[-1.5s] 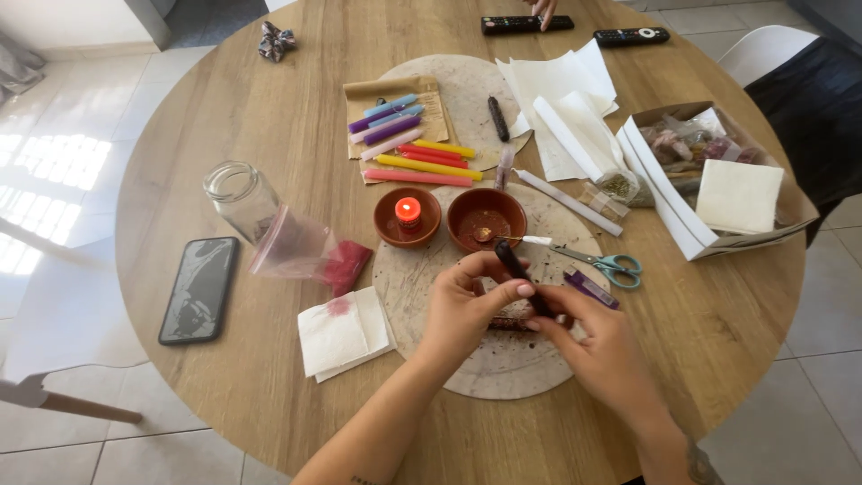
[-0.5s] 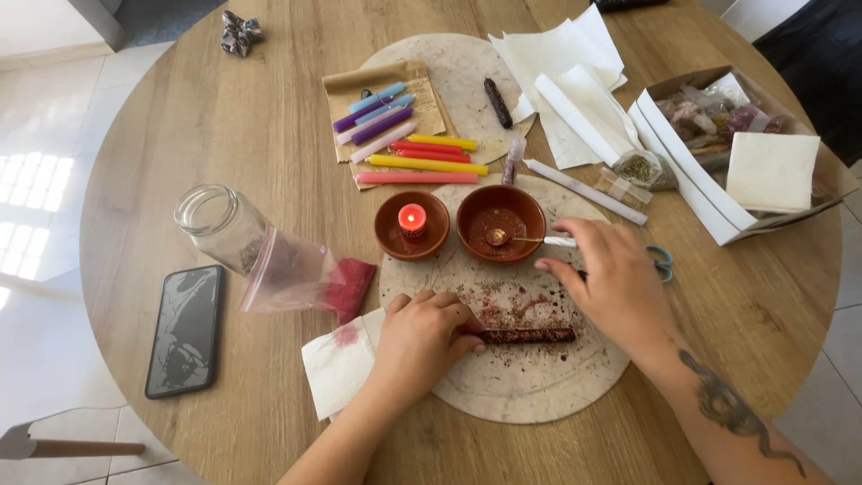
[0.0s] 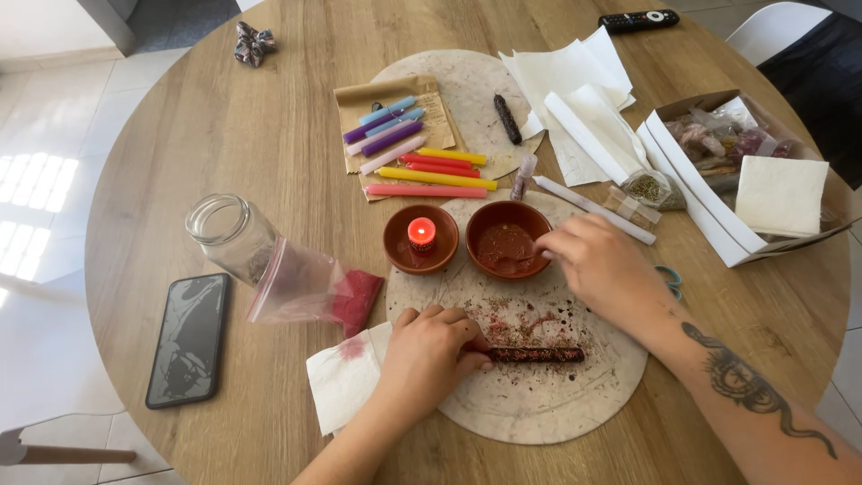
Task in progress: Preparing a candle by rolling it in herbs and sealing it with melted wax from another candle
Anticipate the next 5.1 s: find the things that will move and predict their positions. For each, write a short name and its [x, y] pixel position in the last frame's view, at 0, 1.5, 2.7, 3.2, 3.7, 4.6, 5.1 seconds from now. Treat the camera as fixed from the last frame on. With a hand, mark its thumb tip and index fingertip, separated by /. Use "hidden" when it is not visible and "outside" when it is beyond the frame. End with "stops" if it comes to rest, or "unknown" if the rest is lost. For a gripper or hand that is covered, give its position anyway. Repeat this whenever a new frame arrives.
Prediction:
small gold spoon with white handle: [533, 256] [558, 313] [550, 331] [568, 334] [586, 339] [617, 345] [620, 344]
right hand: [569, 253]/[539, 250] [584, 325]/[565, 308] [577, 344]/[545, 328] [594, 350]/[570, 321] [609, 351]/[588, 325] [638, 358]/[623, 330] [650, 360]/[622, 342]

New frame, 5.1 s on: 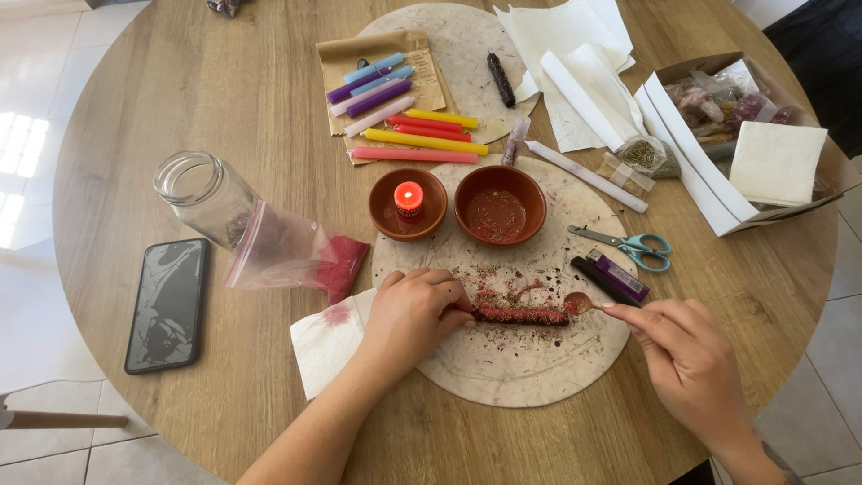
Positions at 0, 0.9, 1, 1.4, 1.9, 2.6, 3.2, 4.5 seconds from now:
herb-coated dark candle: [519, 315] [518, 316] [518, 315] [518, 315] [519, 316] [519, 316] [519, 316] [516, 284]
small gold spoon with white handle: [609, 310] [578, 306] [571, 304] [542, 298] [558, 300] [611, 312] [552, 198] [536, 214]
left hand: [473, 322]/[459, 310] [473, 320]/[458, 312] [473, 321]/[458, 311] [473, 321]/[460, 311] [472, 322]/[461, 311] [472, 321]/[460, 310] [465, 321]/[461, 314] [468, 297]/[459, 292]
right hand: [638, 325]/[611, 308] [608, 318]/[583, 301] [592, 319]/[578, 290] [571, 308]/[545, 282] [596, 315]/[566, 297] [641, 323]/[620, 302] [601, 223]/[569, 202] [565, 290]/[560, 268]

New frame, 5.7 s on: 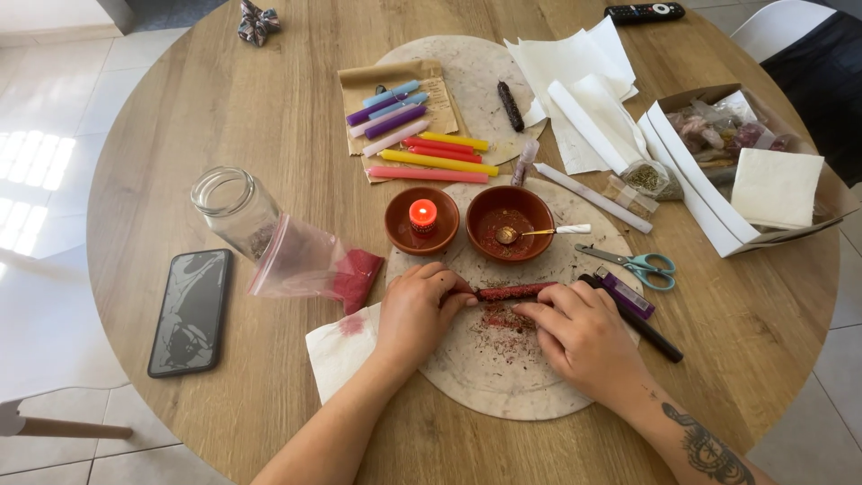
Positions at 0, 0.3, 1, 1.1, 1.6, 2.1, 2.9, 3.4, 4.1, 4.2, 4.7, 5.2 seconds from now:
herb-coated dark candle: [519, 291] [518, 290] [515, 291] [517, 291] [517, 291] [517, 291] [517, 292] [517, 291] [527, 306] stops
right hand: [541, 327]/[520, 306] [520, 344]/[488, 315] [566, 337]/[544, 322] [544, 343]/[516, 324] [558, 338]/[525, 321] [583, 339]/[548, 330] [612, 359]/[594, 330] [596, 381]/[576, 353] [571, 315]/[573, 295] [574, 320]/[576, 296] [549, 346]/[549, 338] [568, 331]/[566, 326]

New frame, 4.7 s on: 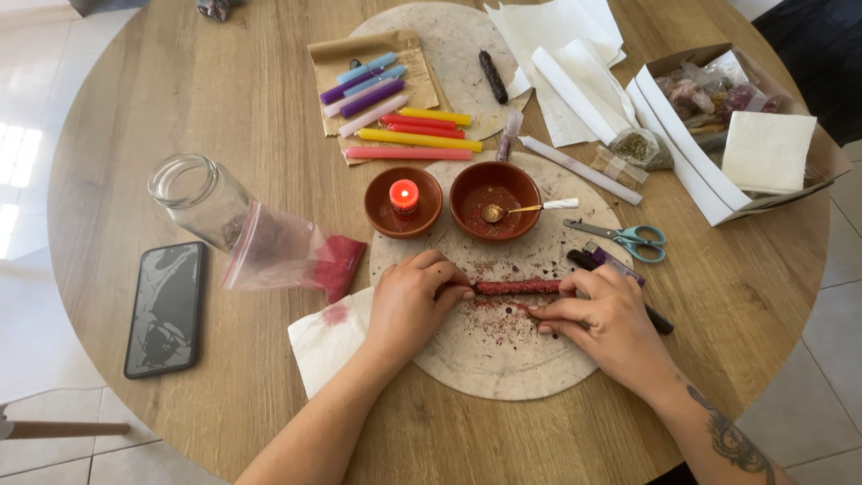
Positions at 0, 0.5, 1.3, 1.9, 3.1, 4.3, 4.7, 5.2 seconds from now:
right hand: [539, 326]/[539, 317] [558, 310]/[556, 304] [565, 324]/[551, 309] [562, 328]/[559, 311] [567, 292]/[569, 285] [540, 277]/[540, 268] [530, 277]/[531, 270] [512, 282]/[516, 270]

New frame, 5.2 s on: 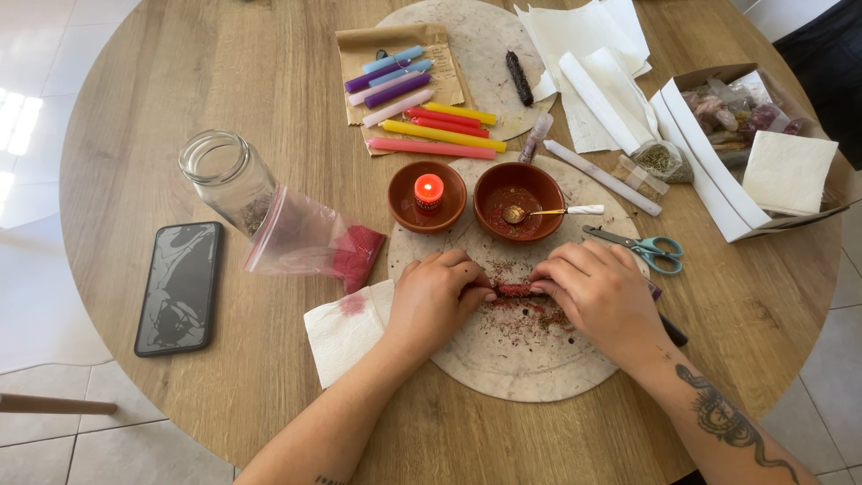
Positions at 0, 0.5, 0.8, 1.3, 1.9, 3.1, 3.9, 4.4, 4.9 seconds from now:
right hand: [535, 283]/[539, 271] [585, 326]/[576, 310] [558, 321]/[556, 317] [539, 325]/[538, 322] [506, 282]/[510, 276] [539, 275]/[540, 272] [581, 287]/[582, 276] [557, 322]/[556, 313] [593, 277]/[598, 273]

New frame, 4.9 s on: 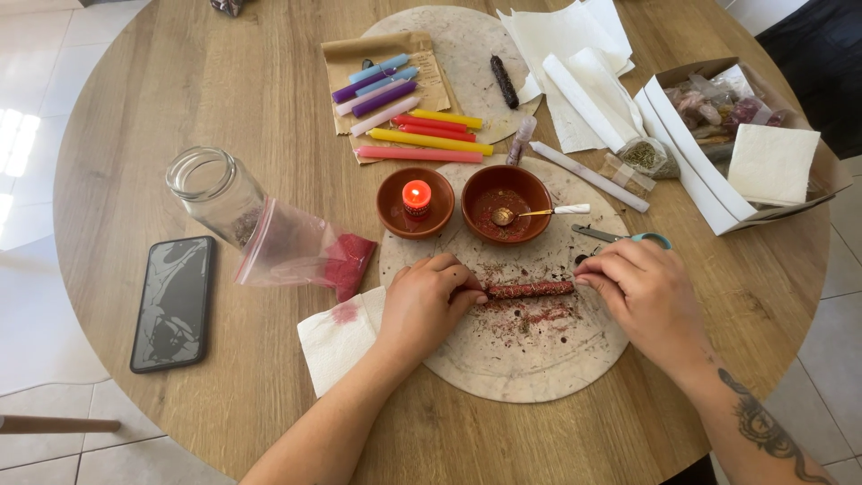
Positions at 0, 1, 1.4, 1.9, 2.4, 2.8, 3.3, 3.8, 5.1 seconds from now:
smooth black taper candle: [628, 299] [628, 299] [628, 299] [624, 294] [509, 212] [464, 192] [467, 193] [506, 219] [644, 273]
right hand: [580, 275]/[585, 271] [534, 278]/[537, 271] [607, 253]/[603, 248] [616, 307]/[637, 290] [513, 218]/[510, 197] [472, 199]/[467, 178] [472, 200]/[468, 179] [503, 226]/[504, 202] [661, 265]/[631, 263]

